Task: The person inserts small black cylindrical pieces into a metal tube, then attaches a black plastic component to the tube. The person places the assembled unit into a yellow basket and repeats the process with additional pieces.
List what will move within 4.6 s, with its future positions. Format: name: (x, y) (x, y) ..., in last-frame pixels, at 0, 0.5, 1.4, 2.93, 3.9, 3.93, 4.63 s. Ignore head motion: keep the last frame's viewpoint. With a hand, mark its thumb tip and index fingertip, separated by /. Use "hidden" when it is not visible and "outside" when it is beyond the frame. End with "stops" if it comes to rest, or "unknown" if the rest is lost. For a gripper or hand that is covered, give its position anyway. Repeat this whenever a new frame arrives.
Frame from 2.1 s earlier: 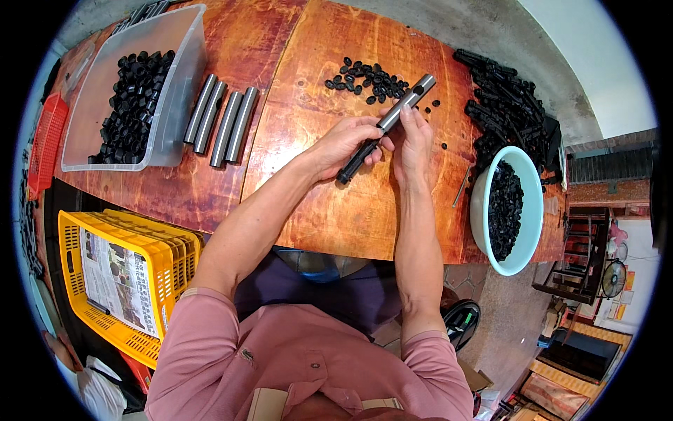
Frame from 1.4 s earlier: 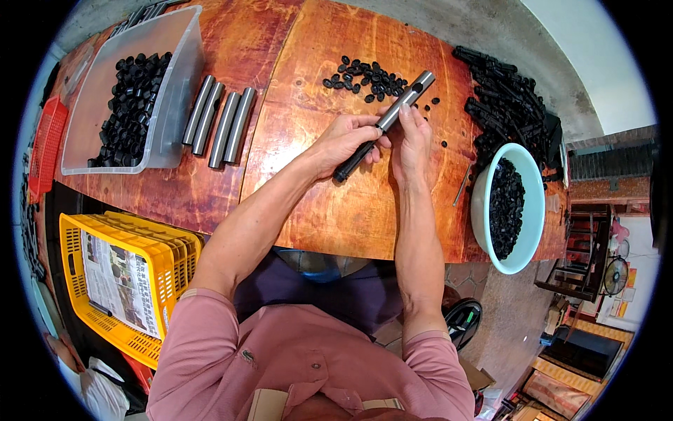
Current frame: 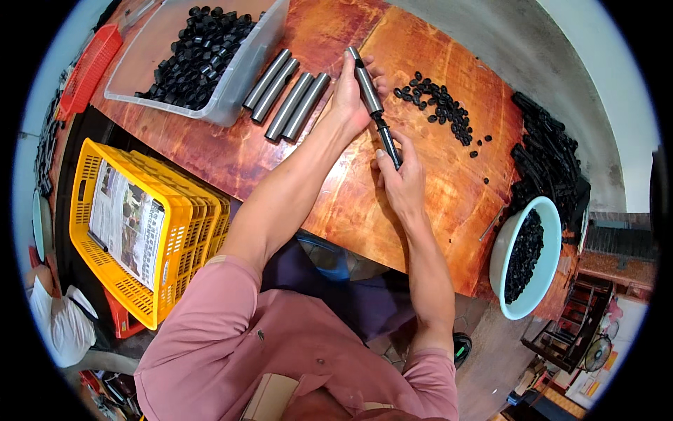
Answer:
silver metal tube with oval hole: (365, 82) (372, 91) (390, 100) (384, 96) (379, 98) (379, 97) (391, 116)
long black plastic insert: (389, 145) (394, 145) (407, 153) (404, 144) (401, 145) (401, 145) (405, 168)
left hand: (344, 51)/(372, 62) (358, 61)/(375, 74) (388, 74)/(395, 82) (380, 68)/(383, 75) (368, 66)/(378, 74) (368, 67)/(378, 74) (385, 78)/(396, 95)
right hand: (381, 150)/(388, 133) (401, 156)/(433, 126) (443, 135)/(431, 124) (399, 142)/(404, 135) (395, 144)/(399, 140) (395, 144)/(399, 140) (451, 145)/(432, 130)

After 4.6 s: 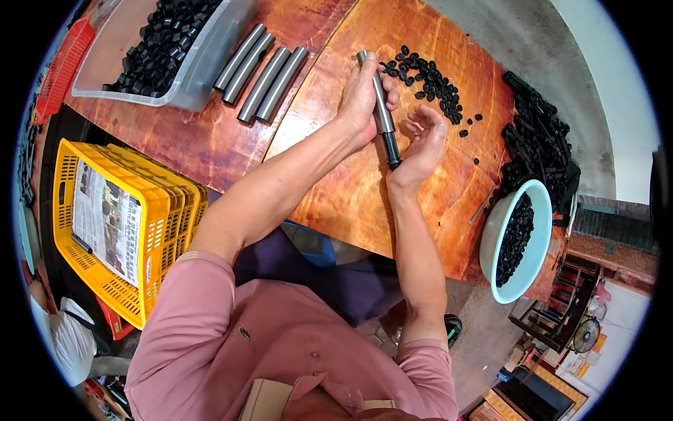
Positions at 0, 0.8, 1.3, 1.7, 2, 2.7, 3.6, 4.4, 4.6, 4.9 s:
silver metal tube with oval hole: (376, 93) (388, 104) (397, 116) (397, 117) (401, 114) (388, 101) (389, 83) (422, 99) (434, 99) (402, 86)
long black plastic insert: (391, 148) (399, 153) (402, 161) (403, 164) hidden hidden hidden hidden hidden hidden
left hand: (370, 53)/(382, 71) (388, 72)/(391, 84) (398, 82)/(405, 87) (396, 84)/(403, 88) (402, 81)/(404, 91) (388, 66)/(418, 68) (412, 80)/(406, 91) (424, 94)/(417, 45) (387, 26)/outside (182, 40)/(180, 38)
right hand: (442, 124)/(421, 108) (453, 126)/(429, 110) (455, 125)/(429, 110) (458, 127)/(432, 112) (453, 121)/(432, 109) (389, 120)/(410, 109) (372, 121)/(398, 107) (394, 111)/(407, 95) (413, 112)/(419, 102) (386, 104)/(395, 92)

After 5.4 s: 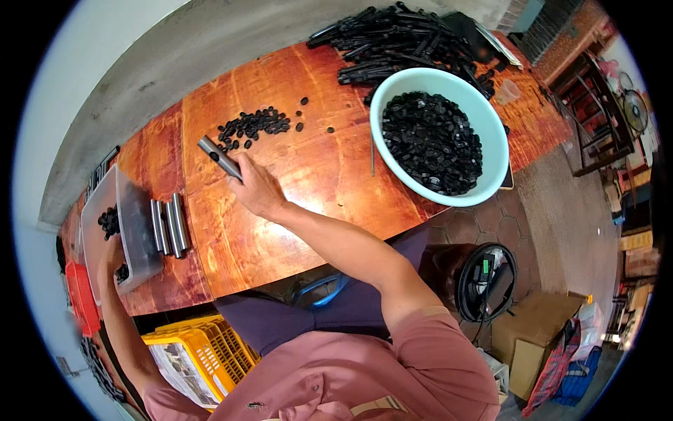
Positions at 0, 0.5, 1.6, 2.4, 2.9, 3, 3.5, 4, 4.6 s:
silver metal tube with oval hole: (222, 160) (218, 162) (213, 174) (217, 173) (224, 173) (225, 175) (226, 179) (222, 185) (224, 184)
left hand: (130, 241)/(133, 235) (99, 236)/(101, 231) (185, 168)/(192, 157) (190, 166)/(194, 157) (190, 165)/(201, 156) (187, 166)/(201, 158) (195, 165)/(206, 156) (193, 169)/(206, 155) (193, 166)/(209, 167)
right hand: (234, 176)/(237, 161) (230, 179)/(233, 164) (228, 191)/(234, 177) (231, 189)/(236, 173) (236, 188)/(237, 169) (236, 189)/(236, 171) (234, 192)/(235, 174) (234, 193)/(237, 189) (232, 192)/(237, 174)

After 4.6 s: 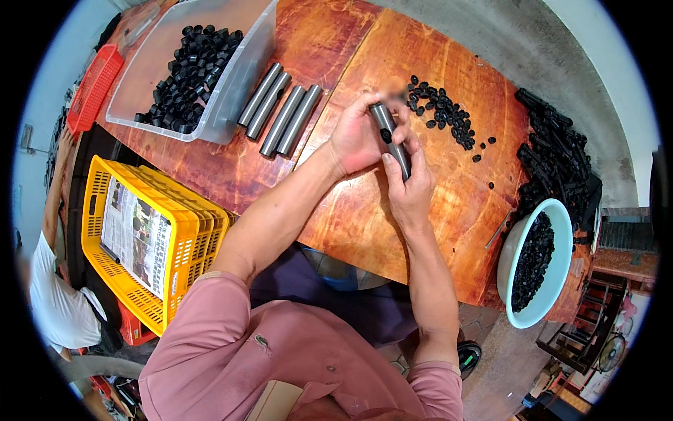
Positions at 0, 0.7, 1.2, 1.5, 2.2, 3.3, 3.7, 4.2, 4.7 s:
silver metal tube with oval hole: (391, 140) (396, 137) (390, 139) (401, 149) (374, 117) (377, 111) (377, 111) (383, 119) (391, 125)
black cylindrical end cap: hidden hidden (395, 183) (397, 191) (391, 157) (393, 152) (386, 154) (371, 163) (381, 170)
left hand: (382, 92)/(400, 114) (376, 84)/(401, 104) (372, 87)/(386, 97) (393, 103)/(396, 108) (368, 86)/(362, 79) (373, 82)/(360, 74) (367, 84)/(367, 75) (377, 83)/(397, 95) (385, 89)/(406, 100)
right hand: (388, 153)/(404, 141) (404, 139)/(386, 141) (421, 149)/(403, 137) (427, 155)/(410, 139) (422, 143)/(413, 138) (387, 157)/(399, 140) (378, 161)/(390, 145) (429, 131)/(441, 119) (435, 138)/(438, 130)

